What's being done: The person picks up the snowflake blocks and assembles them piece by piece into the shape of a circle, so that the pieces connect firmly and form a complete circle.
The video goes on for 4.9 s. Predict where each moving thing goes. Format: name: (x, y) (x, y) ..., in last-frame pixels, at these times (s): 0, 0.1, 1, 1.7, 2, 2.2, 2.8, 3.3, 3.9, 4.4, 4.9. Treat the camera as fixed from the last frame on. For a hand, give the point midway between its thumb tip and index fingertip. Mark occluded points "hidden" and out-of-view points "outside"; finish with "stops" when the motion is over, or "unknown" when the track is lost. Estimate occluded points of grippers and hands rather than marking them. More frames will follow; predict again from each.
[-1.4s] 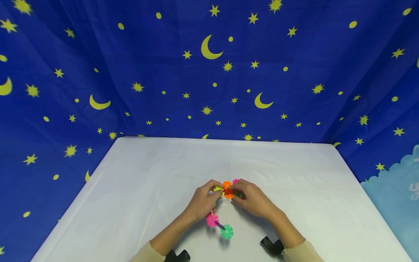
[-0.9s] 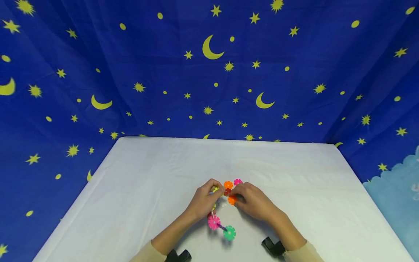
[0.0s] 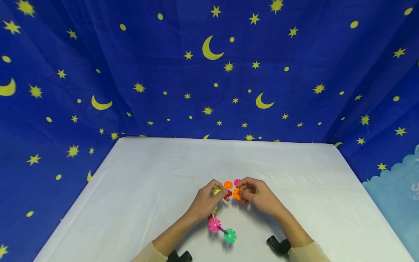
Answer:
orange snowflake block: (238, 194) (237, 193) (234, 193) (231, 193) (226, 189) (224, 188) (224, 189) (224, 189) (224, 191) stops
small white snowflake block: (225, 204) (225, 204) (225, 204) (225, 204) (225, 204) (225, 204) (225, 204) (230, 198) (235, 192) (233, 191) (231, 193)
left hand: (224, 191) (224, 192) (223, 194) (223, 192) (219, 186) (219, 182) (221, 185) (221, 186) stops
right hand: (236, 191) (237, 189) (234, 191) (231, 192) (230, 188) (228, 194) (224, 205) (225, 205) (233, 195) stops

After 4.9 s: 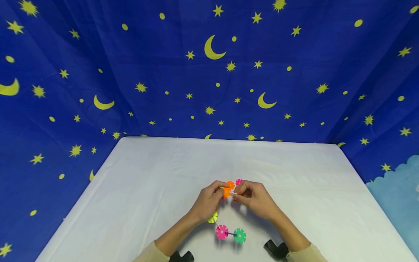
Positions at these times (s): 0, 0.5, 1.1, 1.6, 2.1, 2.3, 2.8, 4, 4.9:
orange snowflake block: (227, 193) (226, 191) (220, 189) (219, 189) (219, 189) (219, 189) (220, 190) (218, 193) (217, 193)
right hand: (234, 198) (234, 195) (239, 192) (240, 196) (240, 191) (240, 188) (238, 187) (235, 191) (239, 182)

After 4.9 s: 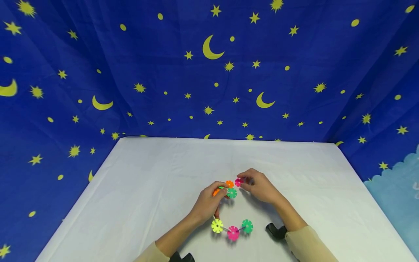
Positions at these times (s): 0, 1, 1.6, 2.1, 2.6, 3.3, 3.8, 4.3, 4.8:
multicolored snowflake block assembly: (217, 226) (218, 226) (219, 225) (218, 225) (218, 228) (218, 230) (221, 234) stops
small pink snowflake block: (238, 183) (240, 187) (239, 192) (237, 193) (237, 194) (237, 192) (235, 193) stops
right hand: (238, 181) (240, 187) (240, 193) (238, 195) (236, 196) (236, 193) (233, 194) (234, 188) (229, 184)

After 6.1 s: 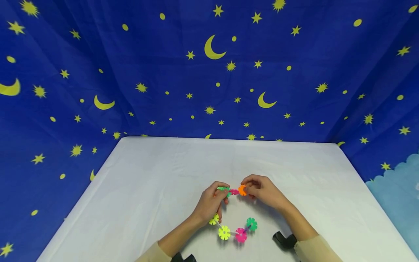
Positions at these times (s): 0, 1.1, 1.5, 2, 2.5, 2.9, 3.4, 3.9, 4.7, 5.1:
multicolored snowflake block assembly: (224, 232) (224, 233) (223, 235) (228, 234) (226, 227) (226, 224) (229, 226) (229, 227) stops
teal snowflake block: (226, 191) (226, 192) (226, 193) (223, 192) (215, 187) (213, 185) (212, 188) (213, 189) hidden hidden
small pink snowflake block: (234, 192) (235, 193) (235, 194) (232, 194) (226, 188) stops
orange snowflake block: (243, 190) (243, 194) (242, 195) (239, 195) (231, 186) stops
small green snowflake block: hidden hidden hidden hidden (223, 192) (223, 192) (223, 192) (225, 194) (235, 190) (237, 191)
left hand: (228, 189) (228, 189) (228, 191) (227, 191) (221, 186) (221, 181) (223, 187) (223, 185) stops
right hand: (241, 187) (242, 191) (241, 193) (238, 193) (237, 185) (227, 188) (227, 195) (225, 193) (235, 193) (238, 193)

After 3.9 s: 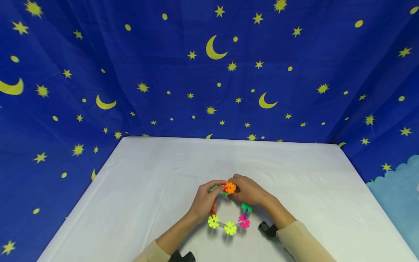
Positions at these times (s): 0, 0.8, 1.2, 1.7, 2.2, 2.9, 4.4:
multicolored snowflake block assembly: (230, 227) (232, 224) (233, 227) (234, 230) (235, 232) (235, 227) (233, 217)
teal snowflake block: (214, 188) hidden hidden hidden hidden hidden (220, 196)
small green snowflake block: (226, 194) (235, 190) (238, 191) (237, 192) (237, 191) (235, 187) (238, 194)
right hand: (225, 193) (236, 193) (239, 193) (237, 196) (237, 195) (248, 195) (243, 196)

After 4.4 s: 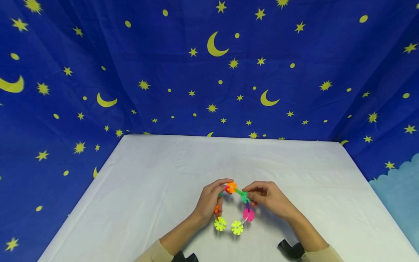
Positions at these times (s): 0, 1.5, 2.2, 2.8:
multicolored snowflake block assembly: (234, 215) (237, 205) (235, 204) (231, 203)
orange snowflake block: (217, 210) (220, 200) (219, 205) (217, 207)
orange snowflake block: (232, 188) (240, 185) (235, 186) (227, 185)
left hand: (228, 183) (224, 182) (222, 186) (217, 188)

